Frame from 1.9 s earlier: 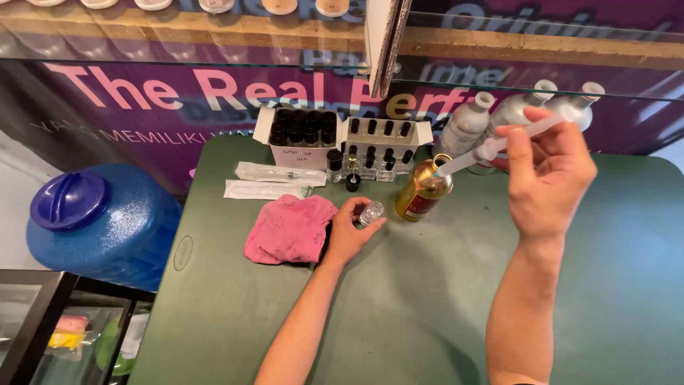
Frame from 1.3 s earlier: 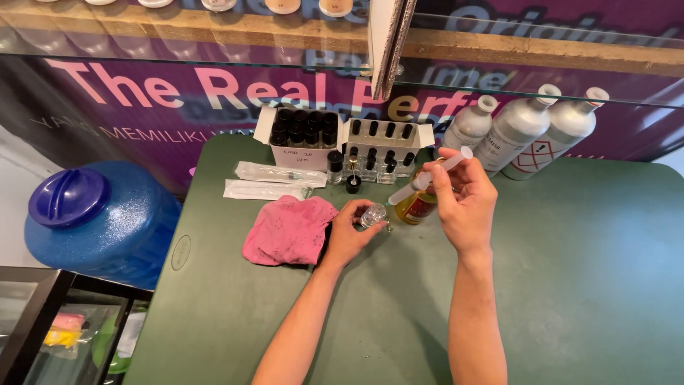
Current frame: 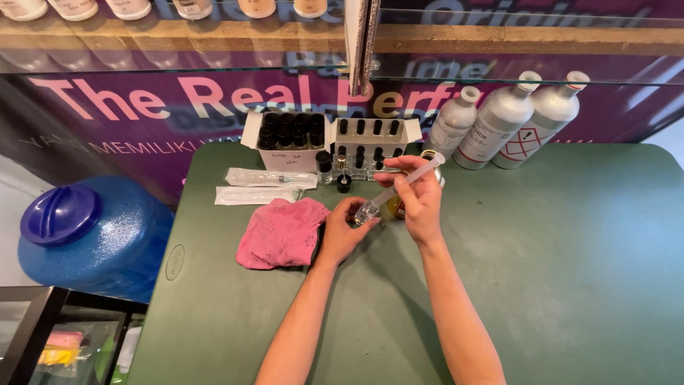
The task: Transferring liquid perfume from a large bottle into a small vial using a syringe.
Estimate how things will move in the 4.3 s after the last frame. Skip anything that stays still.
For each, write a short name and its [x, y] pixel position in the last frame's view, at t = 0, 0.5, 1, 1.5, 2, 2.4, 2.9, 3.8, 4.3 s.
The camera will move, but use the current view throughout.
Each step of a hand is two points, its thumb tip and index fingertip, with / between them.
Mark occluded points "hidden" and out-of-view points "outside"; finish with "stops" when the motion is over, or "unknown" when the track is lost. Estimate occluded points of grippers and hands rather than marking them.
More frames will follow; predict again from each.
clear plastic syringe: [402, 183] [404, 186] [418, 200] [427, 200] [425, 201] [422, 199] [422, 200] [404, 196] [404, 195]
right hand: [397, 176]/[400, 158] [417, 182]/[395, 174] [477, 187]/[431, 214] [490, 189]/[436, 204] [482, 186]/[431, 200] [479, 186]/[425, 197] [481, 189]/[427, 190] [455, 180]/[397, 180] [449, 180]/[399, 176]

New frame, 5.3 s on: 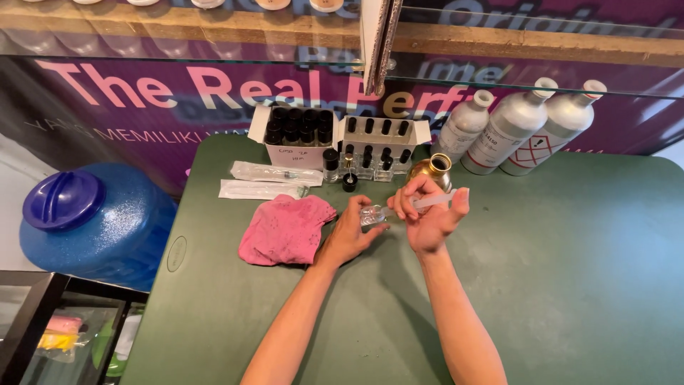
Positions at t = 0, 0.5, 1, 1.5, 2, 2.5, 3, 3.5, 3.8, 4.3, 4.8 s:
clear plastic syringe: [418, 204] [435, 200] [418, 197] [428, 197] [419, 195] [418, 196] [428, 196] [437, 197] [410, 195] [409, 185] [407, 179]
left hand: [383, 231]/[369, 202] [378, 220]/[362, 206] [378, 219]/[370, 203] [381, 219]/[372, 201] [382, 219]/[375, 200] [382, 219]/[376, 200] [382, 220]/[377, 201] [379, 217]/[372, 198] stops
right hand: [470, 193]/[406, 194] [497, 189]/[442, 183] [475, 185]/[417, 181] [483, 183]/[431, 178] [478, 181]/[418, 178] [478, 180]/[416, 180] [477, 180]/[432, 173] [495, 184]/[447, 176] [457, 178]/[426, 176] [458, 178]/[447, 163] [392, 180]/[447, 150]

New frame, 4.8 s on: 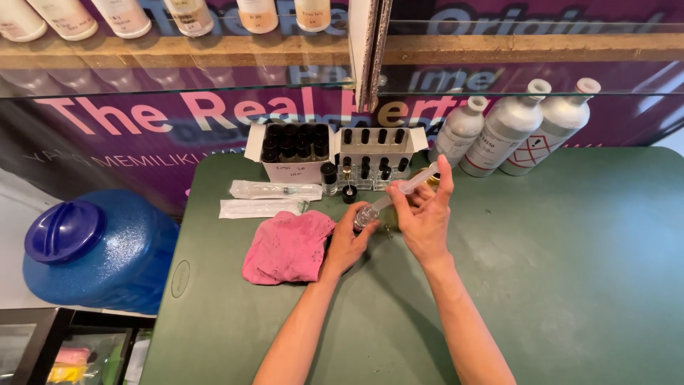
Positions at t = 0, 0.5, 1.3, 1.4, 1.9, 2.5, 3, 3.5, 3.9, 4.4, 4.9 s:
clear plastic syringe: [405, 188] [402, 184] [403, 192] [405, 194] [426, 190] [405, 192] [406, 194] [413, 200] [416, 204] [433, 203] [404, 198]
right hand: [390, 190]/[443, 157] [390, 187]/[439, 151] [392, 189]/[432, 157] [395, 189]/[435, 159] [415, 185]/[465, 162] [426, 184]/[451, 154] [456, 181]/[398, 167] [465, 180]/[405, 186] [460, 184]/[418, 178] [486, 184]/[443, 176] [428, 178]/[426, 179]

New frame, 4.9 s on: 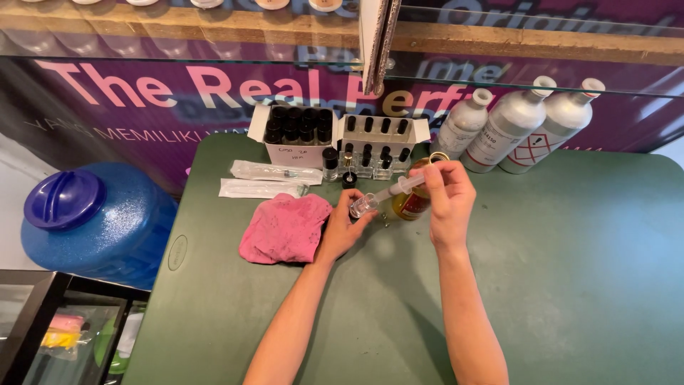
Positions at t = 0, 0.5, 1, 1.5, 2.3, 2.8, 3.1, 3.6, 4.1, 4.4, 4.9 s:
clear plastic syringe: [404, 185] [405, 179] [404, 182] [420, 178] [428, 179] [411, 186] [408, 185] [413, 192] [413, 196] [432, 194] [433, 193]
small clear glass vial: [361, 206] [364, 209] [365, 210] [367, 211] [365, 210] [375, 209] stops
left hand: [375, 216]/[363, 199] [378, 217]/[366, 200] [379, 218]/[367, 200] [382, 221]/[369, 201] [379, 217]/[370, 199] [391, 217]/[380, 197] stops
right hand: [429, 166]/[427, 168] [396, 176]/[437, 148] [393, 179]/[444, 151] [405, 175]/[455, 152] [413, 176]/[467, 156] [397, 177]/[412, 151] [449, 180]/[403, 153] [454, 179]/[400, 172] [454, 177]/[415, 172] [479, 177]/[441, 172] [493, 179]/[436, 176]

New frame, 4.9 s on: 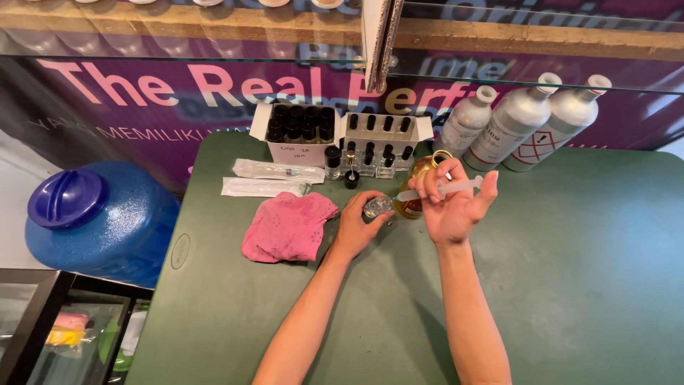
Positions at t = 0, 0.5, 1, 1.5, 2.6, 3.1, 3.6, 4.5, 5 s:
clear plastic syringe: [437, 190] [434, 189] [447, 191] [406, 191] [416, 192] [411, 195] [426, 192] [424, 191] [414, 186]
left hand: [391, 215]/[382, 195] [392, 215]/[383, 195] [391, 215]/[381, 196] [391, 216]/[378, 196] [393, 215]/[388, 191] [386, 219]/[370, 203] [382, 213]/[371, 200] [385, 210]/[372, 192] [386, 207]/[378, 187]
right hand: [497, 176]/[440, 174] [484, 170]/[434, 173] [497, 175]/[462, 166] [442, 171]/[406, 168] [452, 175]/[419, 171] [449, 174]/[408, 203] [474, 173]/[431, 199] [465, 170]/[434, 175] [456, 170]/[431, 181]

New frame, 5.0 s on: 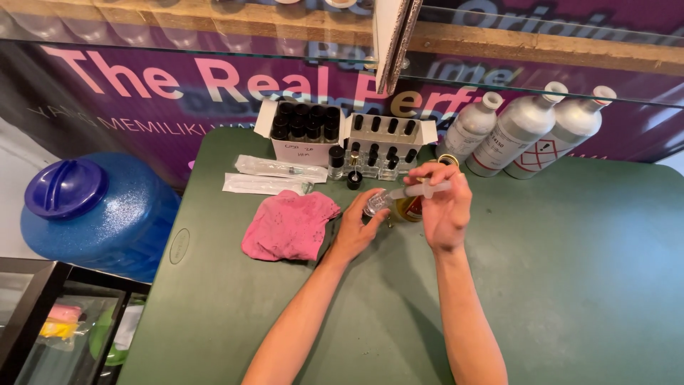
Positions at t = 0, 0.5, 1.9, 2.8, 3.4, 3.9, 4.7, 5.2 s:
clear plastic syringe: [420, 189] [415, 178] [440, 180] [418, 185] [420, 188] [434, 191] [406, 186] [411, 178]
right hand: [463, 175]/[437, 185] [463, 171]/[454, 156] [436, 170]/[478, 153] [463, 171]/[419, 154] [463, 179]/[413, 194] [476, 178]/[434, 197] [424, 173]/[413, 168] [402, 180]/[438, 144]

